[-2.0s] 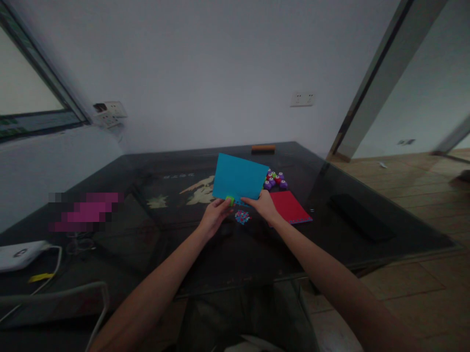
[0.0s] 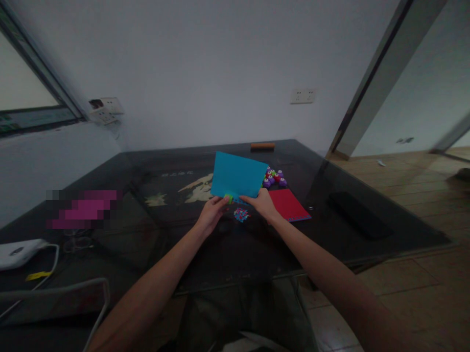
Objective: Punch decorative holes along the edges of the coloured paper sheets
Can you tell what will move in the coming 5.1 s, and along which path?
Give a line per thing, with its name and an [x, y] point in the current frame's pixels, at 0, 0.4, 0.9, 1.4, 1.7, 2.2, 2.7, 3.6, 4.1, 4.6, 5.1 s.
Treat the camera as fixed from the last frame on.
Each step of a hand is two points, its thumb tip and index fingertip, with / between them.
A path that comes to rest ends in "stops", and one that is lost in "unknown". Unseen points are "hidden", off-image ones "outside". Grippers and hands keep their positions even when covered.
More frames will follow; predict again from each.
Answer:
turquoise paper sheet: [239, 177] [239, 177] [239, 177] [238, 177] [238, 178] [240, 177] [239, 178] [239, 178] [240, 178] [243, 177] [250, 172]
left hand: [229, 198]/[230, 198] [229, 198]/[229, 198] [229, 197]/[229, 198] [228, 197]/[229, 198] [229, 198]/[229, 198] [230, 198]/[230, 198] [230, 199]/[231, 198] [230, 198]/[231, 200] [231, 198]/[232, 198] [234, 200]/[233, 200] [239, 207]/[239, 198]
right hand: [240, 196]/[243, 192] [240, 196]/[243, 192] [240, 196]/[243, 192] [240, 195]/[242, 191] [241, 194]/[242, 190] [240, 196]/[242, 191] [240, 195]/[242, 189] [240, 195]/[243, 190] [241, 194]/[244, 190] [242, 193]/[246, 187] [248, 188]/[252, 182]

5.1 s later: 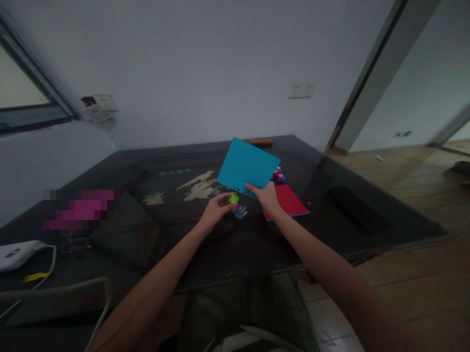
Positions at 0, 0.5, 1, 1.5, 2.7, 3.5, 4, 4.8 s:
turquoise paper sheet: [248, 168] [249, 167] [248, 168] [248, 167] [281, 148] [304, 161] [302, 162] [300, 161]
small green craft punch: [234, 199] [232, 207] [231, 209] [233, 210] [228, 196] [244, 180] [247, 177] [247, 174]
left hand: [238, 204]/[237, 195] [229, 213]/[240, 199] [226, 214]/[241, 205] [225, 213]/[241, 205] [233, 199]/[231, 191] [244, 184]/[244, 178] [248, 182]/[248, 179] unknown
right hand: [246, 184]/[250, 179] [247, 184]/[252, 176] [247, 184]/[252, 177] [247, 184]/[251, 177] [275, 164]/[275, 162] [303, 176]/[305, 177] stops

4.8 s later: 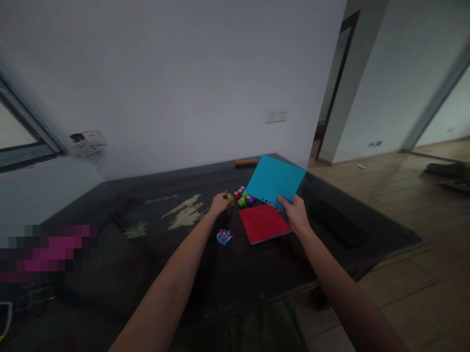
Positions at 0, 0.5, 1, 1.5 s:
turquoise paper sheet: [275, 182] [276, 179] [275, 181] [254, 196]
right hand: [277, 196]/[279, 197] [279, 195]/[280, 193] [278, 195]/[279, 195] [264, 206]/[265, 203]

